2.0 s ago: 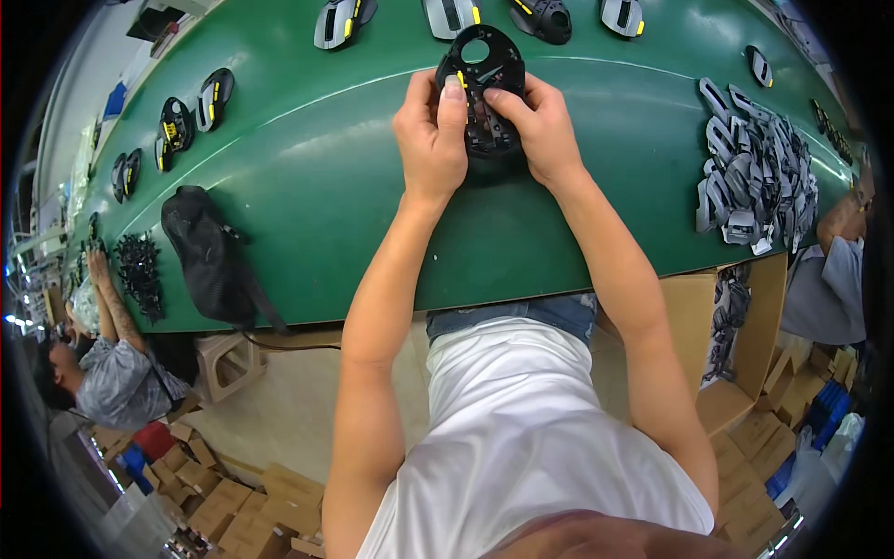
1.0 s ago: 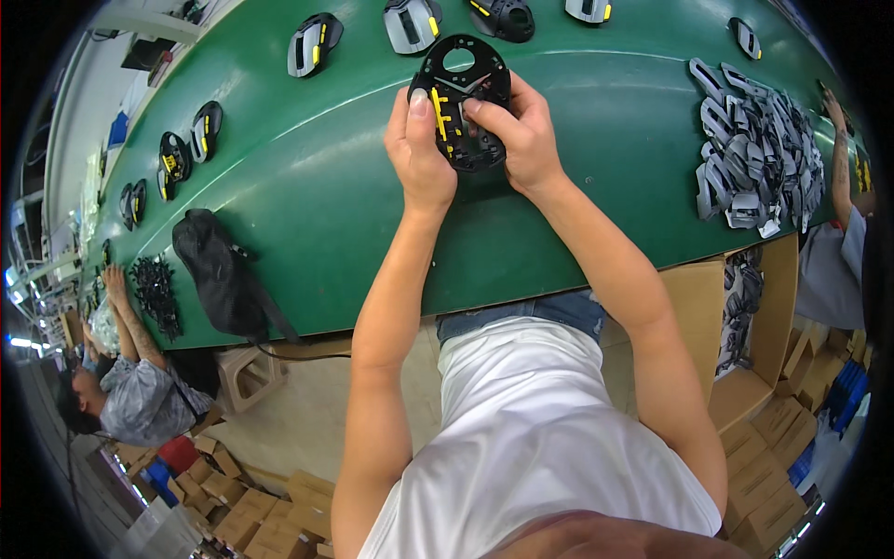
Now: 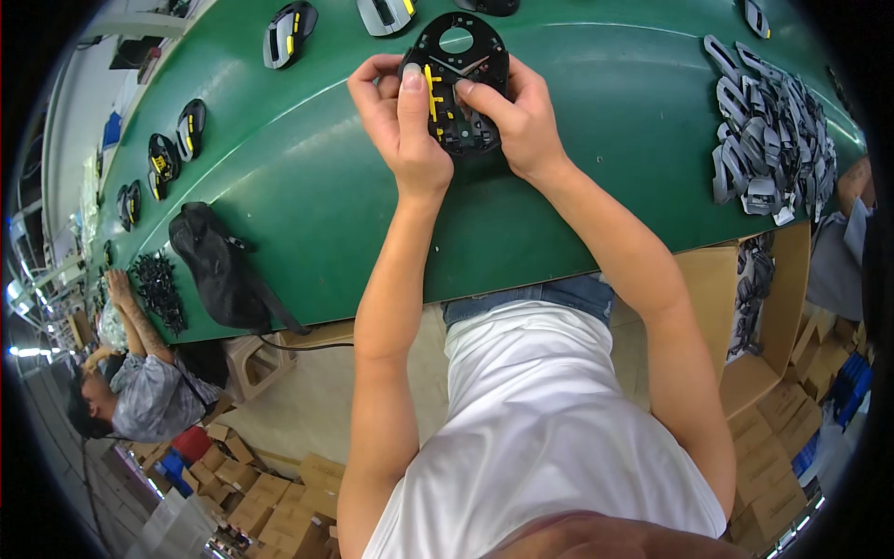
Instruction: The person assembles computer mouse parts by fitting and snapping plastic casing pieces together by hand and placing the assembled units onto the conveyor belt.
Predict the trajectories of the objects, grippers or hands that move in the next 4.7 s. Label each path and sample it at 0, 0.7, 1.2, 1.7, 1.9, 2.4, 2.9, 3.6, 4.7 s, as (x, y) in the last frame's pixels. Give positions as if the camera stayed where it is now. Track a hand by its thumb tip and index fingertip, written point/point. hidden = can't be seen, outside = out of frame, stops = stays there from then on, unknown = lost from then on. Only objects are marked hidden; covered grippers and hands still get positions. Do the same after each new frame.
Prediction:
black mouse shell with yellow buttons and gray top: (458, 84) (438, 64) outside outside stops
gray slotted mouse cover: (721, 56) (721, 56) (721, 56) (721, 56) (710, 45) (572, 2) (471, 62) (467, 108) (485, 108)
left hand: (411, 73)/(399, 60) (389, 58)/(396, 50) (464, 65)/(454, 57) (460, 67)/(456, 83) (456, 70)/(449, 88) (465, 64)/(458, 42) (430, 53)/(446, 41) (451, 52)/(461, 55) (475, 63)/(486, 81)
right hand: (466, 89)/(462, 79) (463, 79)/(461, 60) (530, 7)/outside (631, 35)/(633, 22) (702, 48)/(701, 27) (549, 9)/outside (472, 80)/(456, 27) (471, 65)/(470, 75) (505, 45)/(496, 81)

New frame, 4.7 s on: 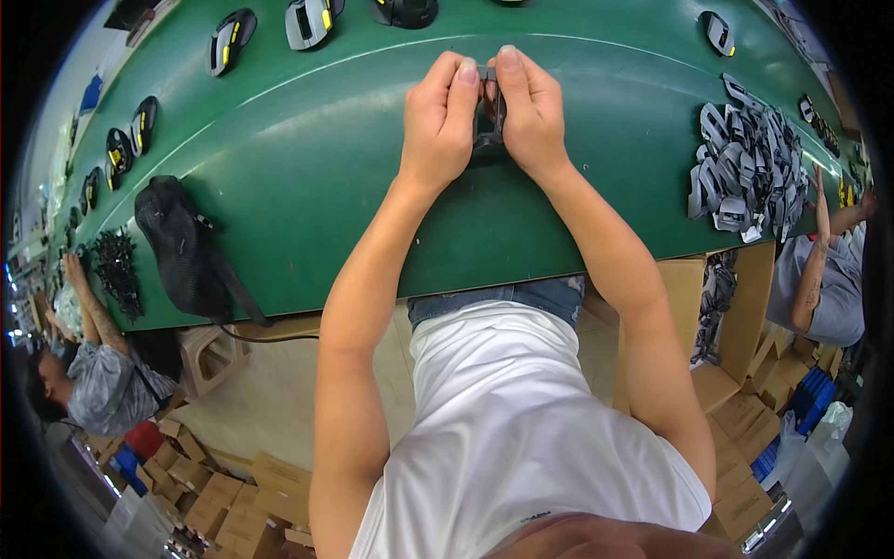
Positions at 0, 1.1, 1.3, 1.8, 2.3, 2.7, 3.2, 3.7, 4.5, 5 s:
gray slotted mouse cover: (487, 109) (494, 110) (492, 105) (490, 104) (496, 105) (493, 102) (493, 95) (492, 101) (487, 80) (506, 77)
left hand: (478, 64)/(485, 83) (478, 72)/(487, 91) (478, 72)/(486, 94) (477, 71)/(485, 91) (489, 75)/(496, 92) (476, 66)/(486, 87) (480, 74)/(485, 95) (475, 74)/(483, 88) (424, 76)/(430, 78) (457, 91)/(450, 81)
right hand: (510, 49)/(494, 84) (517, 55)/(498, 92) (511, 55)/(497, 94) (508, 70)/(500, 97) (529, 58)/(506, 95) (520, 53)/(501, 91) (511, 58)/(501, 95) (510, 60)/(501, 100) (458, 93)/(465, 80) (483, 93)/(483, 72)

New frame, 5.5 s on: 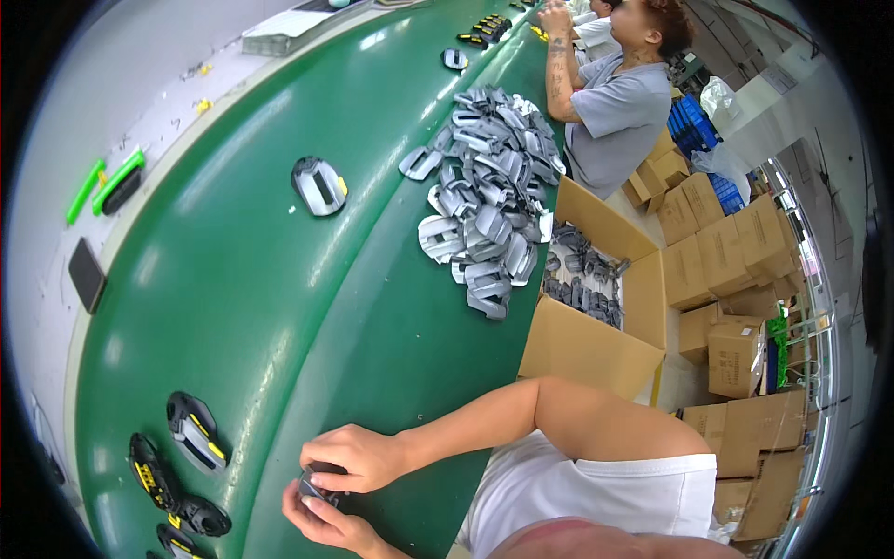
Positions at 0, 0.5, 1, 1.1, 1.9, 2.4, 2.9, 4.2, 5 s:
black mouse shell with yellow buttons and gray top: (152, 471) (152, 471) (152, 471) (152, 471) (152, 471) (152, 471) (152, 471) (152, 471) (148, 449)
gray slotted mouse cover: (323, 481) (333, 479) (316, 474) (314, 475) (319, 469) (314, 463) (316, 463) (313, 412) (289, 370)
left hand: (305, 499)/(292, 481) (317, 478)/(305, 469) (316, 469)/(289, 469) (310, 469)/(285, 468) (308, 470)/(297, 477) (309, 465)/(297, 476) (305, 460)/(287, 461) (317, 415)/(308, 406) (166, 424)/(132, 441)
right hand: (320, 481)/(317, 468) (320, 464)/(333, 459) (312, 453)/(320, 449) (312, 459)/(318, 453) (317, 463)/(317, 452) (322, 465)/(325, 452) (319, 459)/(323, 447) (334, 417)/(329, 401) (311, 370)/(294, 353)

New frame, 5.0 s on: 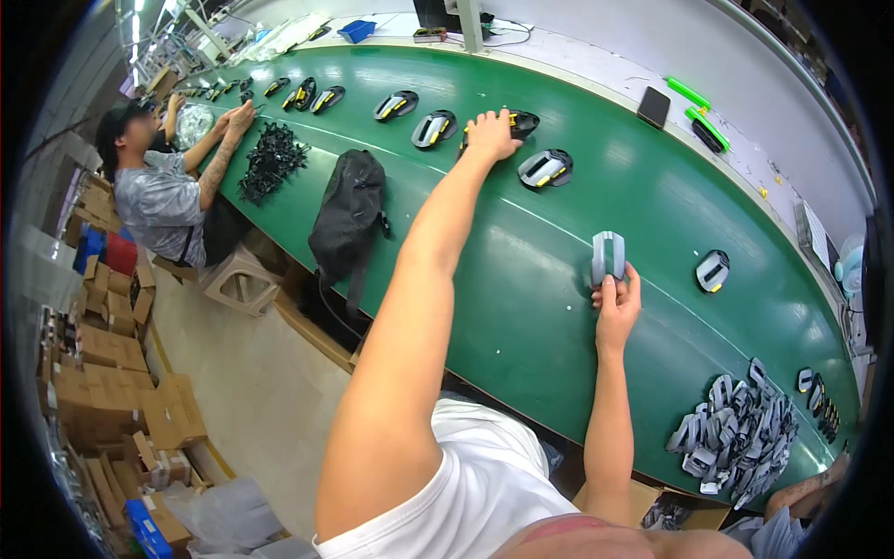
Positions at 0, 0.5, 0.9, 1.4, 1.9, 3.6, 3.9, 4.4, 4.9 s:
black mouse shell with yellow buttons and gray top: (514, 126) (523, 156) (597, 192) (564, 176) stops
black mouse shell with yellow buttons: (471, 140) (471, 140) (471, 140) (475, 132) (550, 205) (588, 291) (590, 292) (603, 299) (612, 279)
gray slotted mouse cover: (608, 259) (608, 276) (611, 272) (598, 263) (605, 227) (596, 287) (595, 292) (618, 297) (610, 296)
left hand: (525, 148)/(502, 113) (489, 133)/(532, 146) (595, 167)/(564, 165) (490, 142)/(464, 125) (545, 189)/(543, 181) (603, 280)/(597, 275) (602, 291)/(595, 277) (613, 294)/(608, 280) (604, 250)/(612, 244)
right hand: (612, 276)/(619, 263) (605, 279)/(614, 270) (605, 277)/(615, 267) (598, 280)/(602, 269) (606, 246)/(615, 225) (606, 296)/(616, 274) (602, 299)/(604, 288) (607, 308)/(615, 289) (612, 310)/(612, 297)

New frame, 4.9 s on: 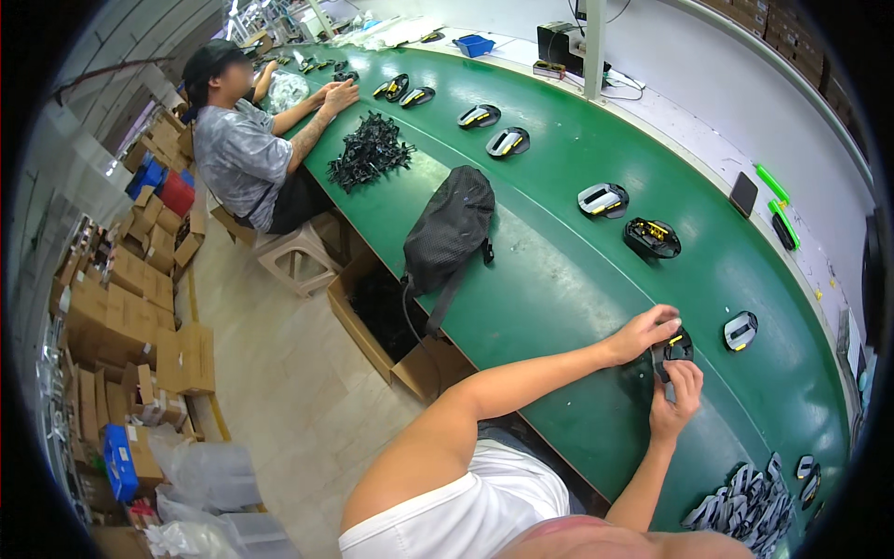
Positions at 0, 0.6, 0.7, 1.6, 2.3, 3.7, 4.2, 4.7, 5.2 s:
black mouse shell with yellow buttons: (673, 351) (671, 353) (662, 347) (669, 366) (664, 369) (762, 352) stops
gray slotted mouse cover: (662, 368) hidden hidden hidden hidden (762, 354) stops
gray slotted mouse cover: (774, 467) (774, 467) (774, 467) (774, 467) (774, 467) (774, 467) (772, 465) (733, 390) (721, 325)
left hand: (674, 321)/(680, 317) (666, 345)/(651, 338) (659, 337)/(648, 332) (657, 333)/(648, 353) (658, 338)/(658, 331) (653, 349)/(652, 344) (651, 356)/(650, 352) (653, 358)/(658, 343) (698, 327)/(697, 313)
right hand: (664, 381)/(669, 369) (671, 366)/(679, 356) (663, 358)/(662, 354) (681, 372)/(659, 379) (656, 377)/(655, 372) (703, 358)/(722, 350) (764, 463)/(775, 451) (709, 383)/(714, 374) (691, 322)/(711, 316)

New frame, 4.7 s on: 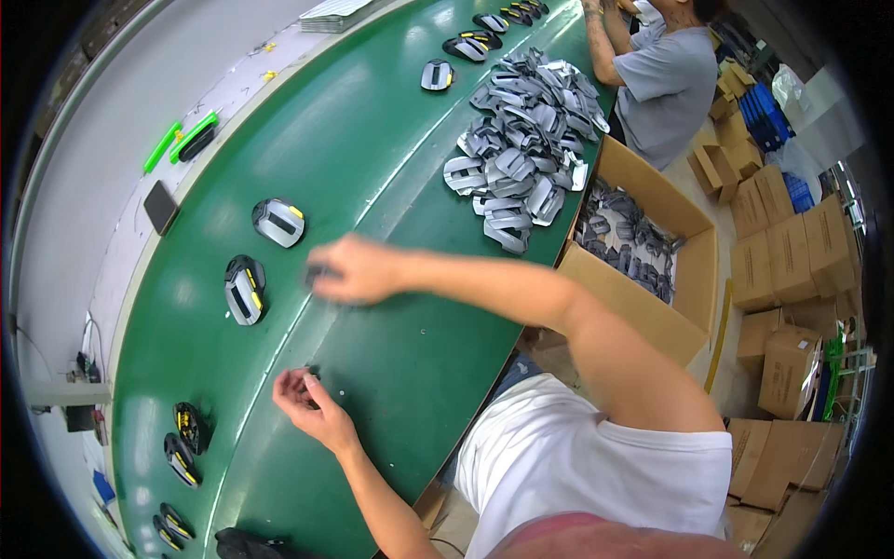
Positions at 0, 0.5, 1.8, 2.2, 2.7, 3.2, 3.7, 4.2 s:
gray slotted mouse cover: (321, 274) (250, 312) (266, 328) (270, 339) (269, 339) (278, 330) (281, 322) (283, 317)
left hand: (311, 376)/(295, 368) (265, 322)/(255, 310) (249, 357)/(259, 345) (245, 360)/(257, 355) (241, 362)/(254, 350) (252, 352)/(264, 351) (257, 343)/(266, 343) (260, 335)/(271, 338)
right hand: (325, 290)/(316, 276) (262, 328)/(251, 299) (266, 352)/(256, 315) (281, 365)/(254, 326) (273, 363)/(262, 337) (273, 343)/(271, 333) (274, 339)/(282, 330) (275, 334)/(284, 327)

